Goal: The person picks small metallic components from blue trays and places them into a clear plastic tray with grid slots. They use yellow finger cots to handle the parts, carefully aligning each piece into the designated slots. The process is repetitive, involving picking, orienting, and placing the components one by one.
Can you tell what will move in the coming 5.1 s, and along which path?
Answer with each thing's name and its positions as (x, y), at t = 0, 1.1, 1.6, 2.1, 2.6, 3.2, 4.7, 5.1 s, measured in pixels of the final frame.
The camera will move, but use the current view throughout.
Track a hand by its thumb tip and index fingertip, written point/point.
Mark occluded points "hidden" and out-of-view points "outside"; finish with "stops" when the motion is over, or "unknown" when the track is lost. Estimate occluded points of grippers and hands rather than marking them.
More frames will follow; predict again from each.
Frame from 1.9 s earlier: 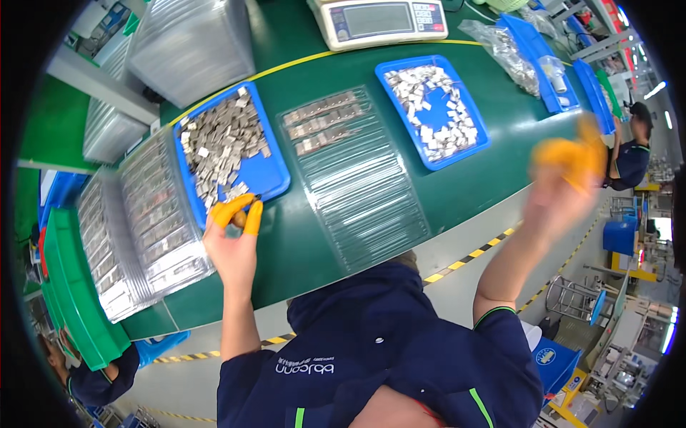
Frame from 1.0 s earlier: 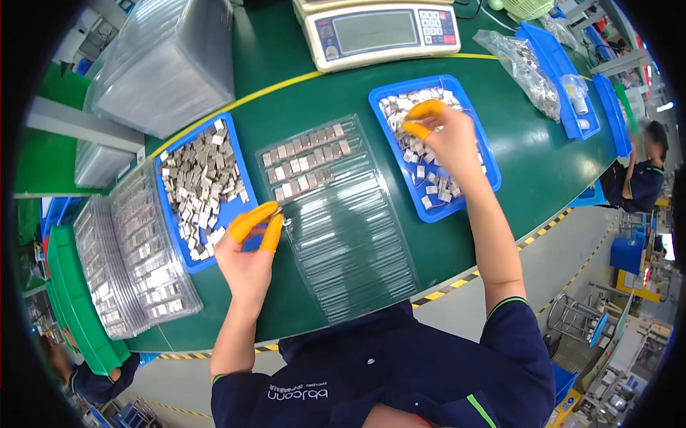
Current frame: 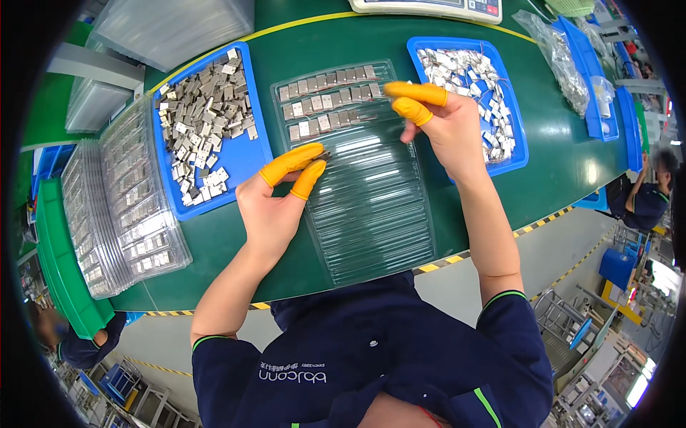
small metal shell 1: (324, 156) (330, 153) (335, 161) (343, 183) (344, 172) (366, 115) stops
white wired insert 1: (388, 95) (349, 141) (347, 161) (358, 186) (348, 172) hidden hidden hidden
small metal shell 2: hidden hidden hidden hidden hidden hidden (253, 127) (345, 143)
white wired insert 2: hidden hidden hidden hidden hidden hidden (433, 108) (433, 80)
left hand: (317, 170)/(314, 147) (318, 168)/(312, 146) (320, 174)/(324, 155) (331, 192)/(331, 168) (333, 183)/(327, 160) (165, 219)/(158, 203) (245, 144)/(235, 125) (345, 154)/(337, 129)
right hand: (402, 97)/(390, 90) (354, 155)/(347, 137) (359, 173)/(355, 157) (366, 184)/(358, 158) (356, 179)/(350, 162) (386, 120)/(382, 106) (446, 114)/(436, 100) (440, 92)/(433, 74)

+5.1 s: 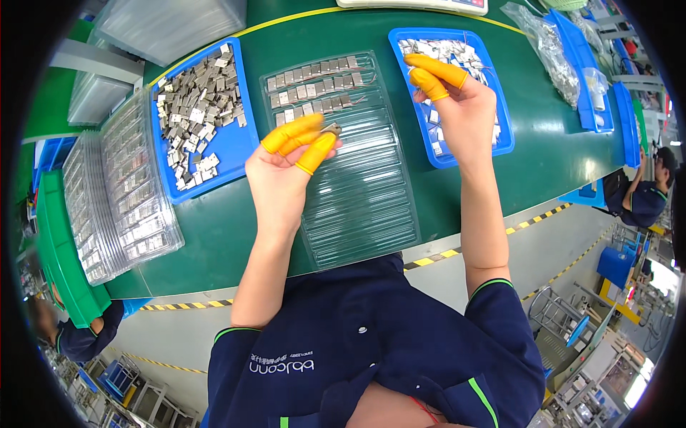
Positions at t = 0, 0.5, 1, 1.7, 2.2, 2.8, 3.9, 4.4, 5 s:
small metal shell 2: (331, 131) (327, 134) (334, 147) (347, 166) (348, 162) (325, 171) (352, 99) stops
white wired insert 2: (412, 67) (341, 127) (347, 141) (354, 165) hidden hidden hidden hidden hidden
small metal shell 3: hidden hidden hidden hidden hidden hidden hidden (224, 122) (275, 136)
white wired insert 3: hidden hidden hidden hidden hidden hidden hidden (445, 85) (427, 85)
left hand: (326, 137)/(320, 115) (320, 144)/(313, 124) (326, 155)/(324, 136) (336, 175)/(336, 154) (347, 182)/(347, 180) (317, 178)/(326, 170) (265, 170)/(279, 160) (229, 137)/(210, 142) (271, 150)/(266, 133)
right hand: (418, 78)/(412, 61) (355, 135)/(353, 113) (357, 145)/(352, 122) (355, 166)/(347, 153) (364, 168)/(362, 141) (402, 148)/(406, 116) (410, 88)/(402, 68) (448, 93)/(454, 83) (429, 105)/(436, 81)

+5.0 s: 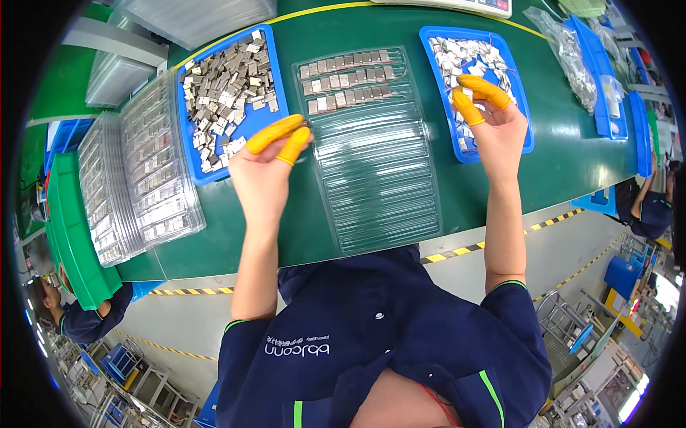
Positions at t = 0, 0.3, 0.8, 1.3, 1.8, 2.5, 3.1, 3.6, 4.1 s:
small metal shell 3: (307, 123) (350, 130) (368, 142) (370, 155) (367, 163) (360, 193) (255, 169) (282, 156) (299, 133)
white wired insert 3: (454, 82) (447, 120) (419, 136) (379, 162) (376, 163) (364, 195) hidden hidden hidden
left hand: (302, 136)/(297, 120) (346, 142)/(341, 119) (361, 151)/(355, 129) (362, 166)/(356, 144) (357, 173)/(353, 152) (349, 200)/(354, 180) (245, 189)/(245, 161) (270, 176)/(267, 145) (291, 149)/(280, 120)
right hand: (456, 102)/(463, 79) (440, 133)/(444, 101) (422, 148)/(420, 126) (393, 167)/(389, 150) (386, 170)/(383, 150) (365, 204)/(357, 174) outside outside outside

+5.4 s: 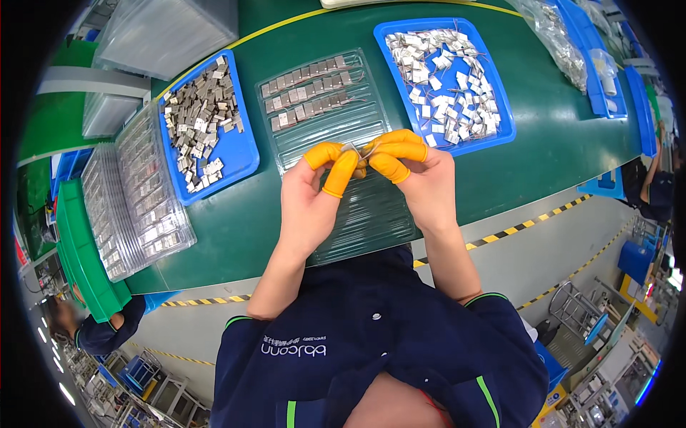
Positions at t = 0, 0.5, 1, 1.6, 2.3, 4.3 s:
small metal shell 3: (352, 151) (358, 170) (334, 100) (352, 96) (353, 95) (351, 91)
left hand: (351, 163)/(354, 156) (351, 189)/(349, 175) (332, 111)/(334, 113) (370, 144)/(347, 89) (373, 152)/(353, 99) (205, 153)/(206, 139)
right hand: (371, 166)/(371, 152) (370, 188)/(363, 174) (369, 116)/(368, 101) (379, 89)/(375, 82) (382, 89)/(371, 88) (446, 99)/(444, 76)

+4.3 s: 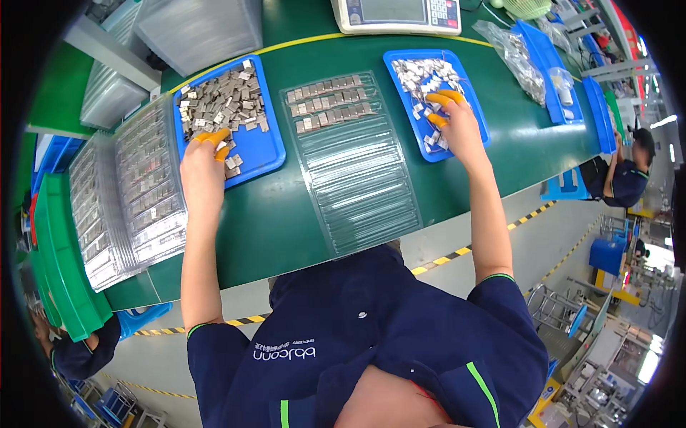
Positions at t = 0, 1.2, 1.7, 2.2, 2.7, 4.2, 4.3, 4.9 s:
small metal shell 4: (229, 143) (343, 184) (324, 162) (337, 186) (318, 133) (303, 128) stops
white wired insert 4: (429, 108) (412, 117) (336, 159) (344, 190) hidden hidden hidden hidden
left hand: (217, 151)/(218, 139) (336, 194)/(339, 181) (319, 176)/(313, 159) (327, 193)/(325, 176) (326, 204)/(314, 181) (248, 130)/(241, 107) (242, 137)/(235, 121) (231, 129)/(227, 118)
right hand: (434, 116)/(433, 97) (416, 125)/(412, 108) (347, 160)/(344, 145) (347, 191)/(336, 172) (327, 138)/(328, 128) (447, 135)/(464, 115) (439, 129)/(452, 107) (455, 89)/(462, 79)

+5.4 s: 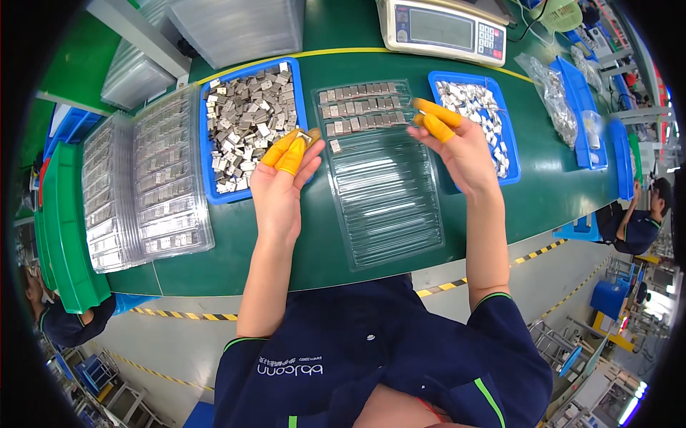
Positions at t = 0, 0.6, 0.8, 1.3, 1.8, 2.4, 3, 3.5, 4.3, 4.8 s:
small metal shell 5: (304, 138) (351, 159) (351, 161) (373, 190) (351, 143) stops
white wired insert 5: (419, 116) (361, 156) (362, 156) (375, 192) hidden hidden hidden hidden hidden hidden
small metal shell 6: hidden hidden hidden hidden hidden (288, 137) (304, 148) (329, 167) (371, 186) (363, 181)
white wired insert 6: hidden hidden hidden hidden hidden hidden (458, 129) (470, 133) (382, 186) (367, 183)
left hand: (296, 145)/(299, 130) (341, 166)/(337, 149) (347, 170)/(341, 153) (359, 196)/(361, 182) (315, 168)/(312, 149) (284, 145)/(274, 134) (303, 161)/(300, 145) (323, 173)/(318, 153) (363, 196)/(358, 177) (356, 191)/(354, 172)
right hand: (431, 118)/(418, 107) (373, 158)/(365, 147) (374, 158)/(371, 144) (377, 198)/(370, 182) (359, 154)/(360, 142) (449, 123)/(452, 109) (462, 138)/(468, 132) (468, 141)/(473, 128) (389, 193)/(389, 175) (373, 185)/(369, 175)

